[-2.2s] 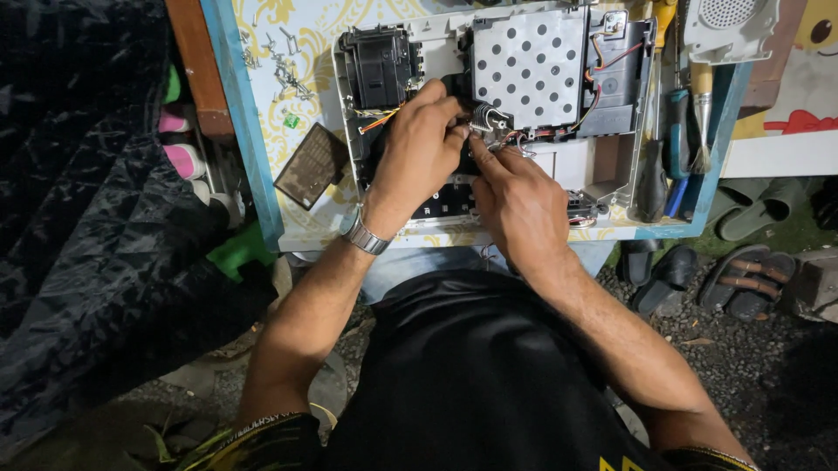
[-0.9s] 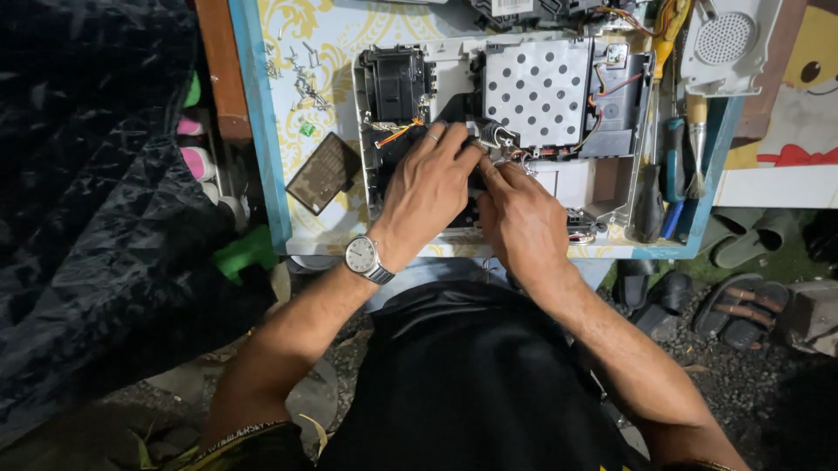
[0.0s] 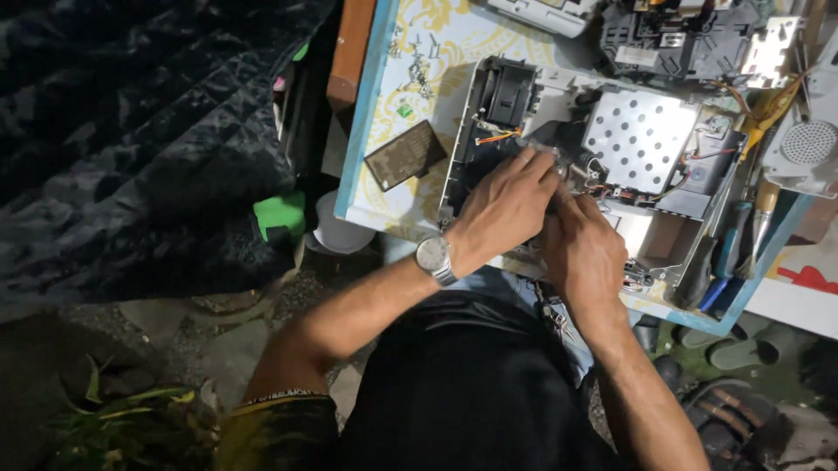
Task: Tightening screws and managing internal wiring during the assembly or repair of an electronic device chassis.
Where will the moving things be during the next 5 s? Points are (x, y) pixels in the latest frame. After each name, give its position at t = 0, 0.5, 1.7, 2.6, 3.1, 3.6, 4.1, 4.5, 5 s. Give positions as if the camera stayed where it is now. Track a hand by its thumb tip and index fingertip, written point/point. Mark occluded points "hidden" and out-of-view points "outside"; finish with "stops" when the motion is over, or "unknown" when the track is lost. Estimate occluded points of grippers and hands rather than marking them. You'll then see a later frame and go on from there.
left hand: (552, 180)/(550, 178) (365, 93)/(370, 86) (412, 51)/(402, 45) (386, 88)/(407, 43) (363, 73)/(380, 65) (386, 89)/(402, 74) (381, 69)/(408, 49) (393, 31)/(407, 39) (401, 24)/(406, 34)

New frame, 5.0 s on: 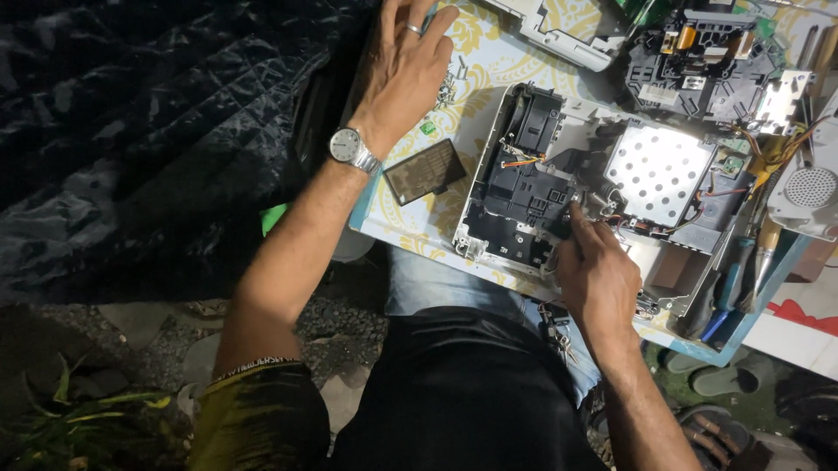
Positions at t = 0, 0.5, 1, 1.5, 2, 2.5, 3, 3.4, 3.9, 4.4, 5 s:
yellow-handled screwdriver: (771, 156) (771, 156) (771, 156) (771, 156) (771, 156) (771, 156) (771, 156) (771, 156) (771, 156) (763, 280) (810, 333)
small metal screw: hidden (411, 72) (414, 107) hidden hidden hidden hidden hidden hidden hidden (582, 239)
left hand: (431, 47)/(435, 57) (400, 70)/(410, 71) (399, 109)/(408, 107) (397, 113)/(412, 120) (397, 114)/(415, 125) (393, 108)/(411, 127) (415, 128)/(428, 159) (528, 197)/(528, 210) (548, 216)/(550, 217) (558, 227)/(565, 236) (571, 228)/(581, 234)
right hand: (572, 243)/(576, 202) (568, 240)/(576, 202) (560, 239)/(576, 202) (560, 244)/(554, 230) (553, 247)/(548, 236) (549, 246)/(545, 234) (583, 273)/(582, 251) (752, 293)/(766, 277) (707, 226)/(710, 219) (801, 265)/(805, 256) (686, 281)/(695, 281)

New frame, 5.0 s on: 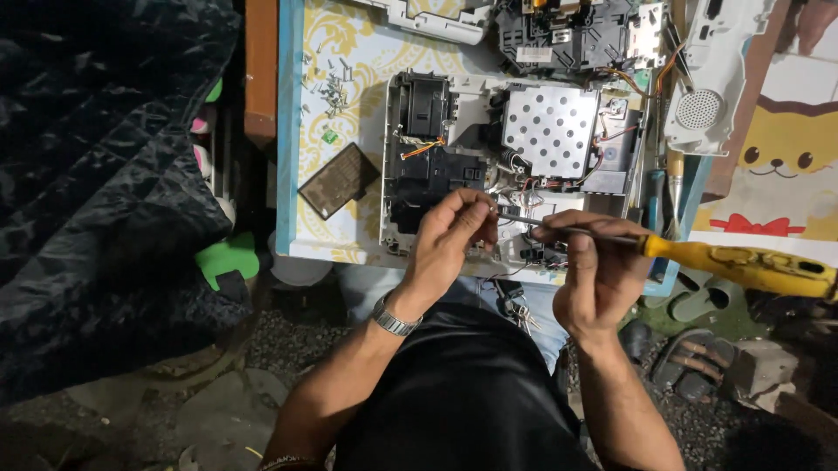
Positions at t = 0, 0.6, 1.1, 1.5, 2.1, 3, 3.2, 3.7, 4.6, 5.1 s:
yellow-handled screwdriver: (694, 255) (684, 253) (678, 251) (665, 248) (610, 207) (571, 198) (547, 192) (534, 193) (535, 182) (546, 184)
left hand: (482, 205)/(495, 209) (485, 204)/(499, 206) (484, 204)/(498, 207) (483, 206)/(495, 207) (462, 209)/(472, 189) (475, 224)/(485, 193) (478, 234)/(486, 202) (482, 211)/(484, 191) (486, 179)/(489, 183) (469, 207)/(481, 181)
right hand: (585, 232)/(593, 231) (587, 229)/(592, 225) (580, 227)/(587, 222) (565, 225)/(564, 223) (535, 183)/(534, 181) (516, 178)/(510, 173) (508, 182)/(511, 177) (506, 179)/(508, 170) (562, 199)/(503, 175) (539, 198)/(621, 187)

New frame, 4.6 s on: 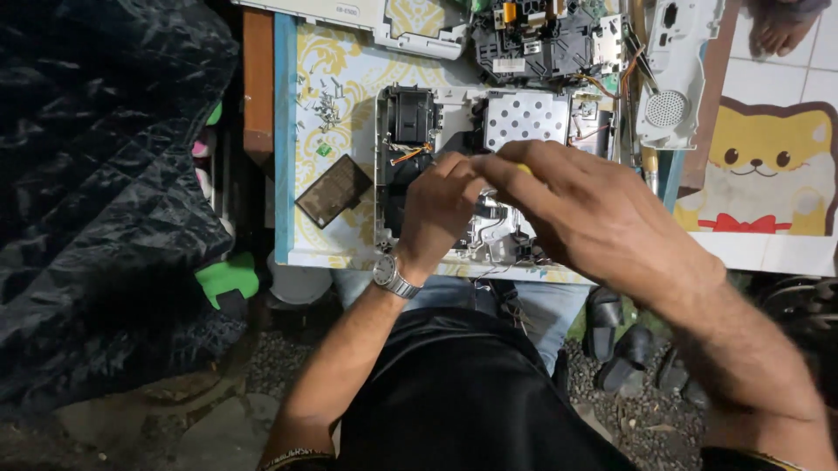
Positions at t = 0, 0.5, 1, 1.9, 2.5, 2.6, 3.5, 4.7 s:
yellow-handled screwdriver: (521, 170) (532, 175) (505, 169) (499, 179) (508, 183) (509, 183) (513, 177) (522, 180)
left hand: (477, 176)/(480, 180) (463, 206)/(473, 181) (462, 219)/(471, 181) (452, 219)/(475, 182) (446, 202)/(441, 161) (445, 201)/(441, 157) (436, 200)/(438, 159) (427, 135)/(455, 87)
right hand: (547, 185)/(490, 163) (526, 187)/(601, 172) (505, 177)/(548, 157) (511, 192)/(539, 188) (528, 204)/(548, 182) (524, 203)/(547, 181) (526, 198)/(552, 178) (528, 210)/(538, 177)

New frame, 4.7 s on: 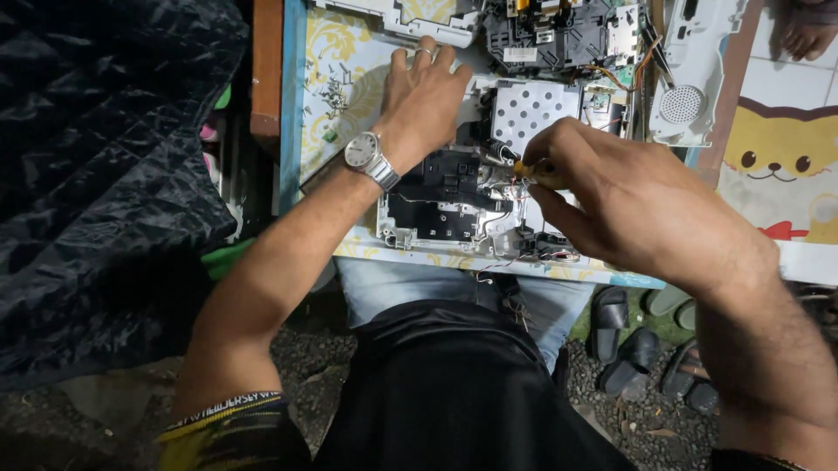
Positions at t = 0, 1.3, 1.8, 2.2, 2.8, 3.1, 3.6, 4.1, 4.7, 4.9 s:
yellow-handled screwdriver: (529, 169) (534, 166) (535, 167) (531, 168) (507, 163) (510, 162) (565, 285) (507, 299) (513, 297) (515, 297)
left hand: (436, 125)/(466, 77) (436, 155)/(440, 160) (436, 147)/(445, 144) (438, 153)/(444, 154) (436, 140)/(439, 160) (443, 138)/(450, 127) (447, 204)/(446, 156) (444, 202)/(445, 148) stops
right hand: (534, 199)/(546, 166) (542, 189)/(555, 159) (543, 190)/(553, 162) (540, 193)/(553, 167) (541, 176)/(544, 165) (511, 197)/(536, 161) (534, 230)/(522, 199) (465, 213)/(462, 162) (469, 202)/(461, 150) (477, 199)/(460, 153)

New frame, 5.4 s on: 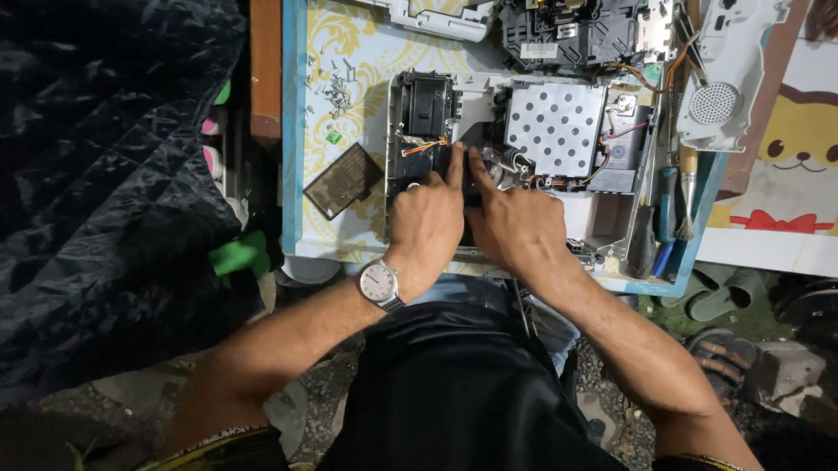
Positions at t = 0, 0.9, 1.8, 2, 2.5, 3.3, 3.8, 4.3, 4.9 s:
yellow-handled screwdriver: (522, 309) hidden hidden hidden (638, 276) (591, 187) (558, 185) (535, 182) (528, 180)
right hand: (481, 210)/(476, 155) (483, 206)/(474, 153) (487, 202)/(472, 155) (483, 216)/(473, 160) (623, 262)/(675, 235) (571, 180)/(614, 174) (553, 206)/(572, 187) (554, 195)/(569, 172) (523, 195)/(561, 174)

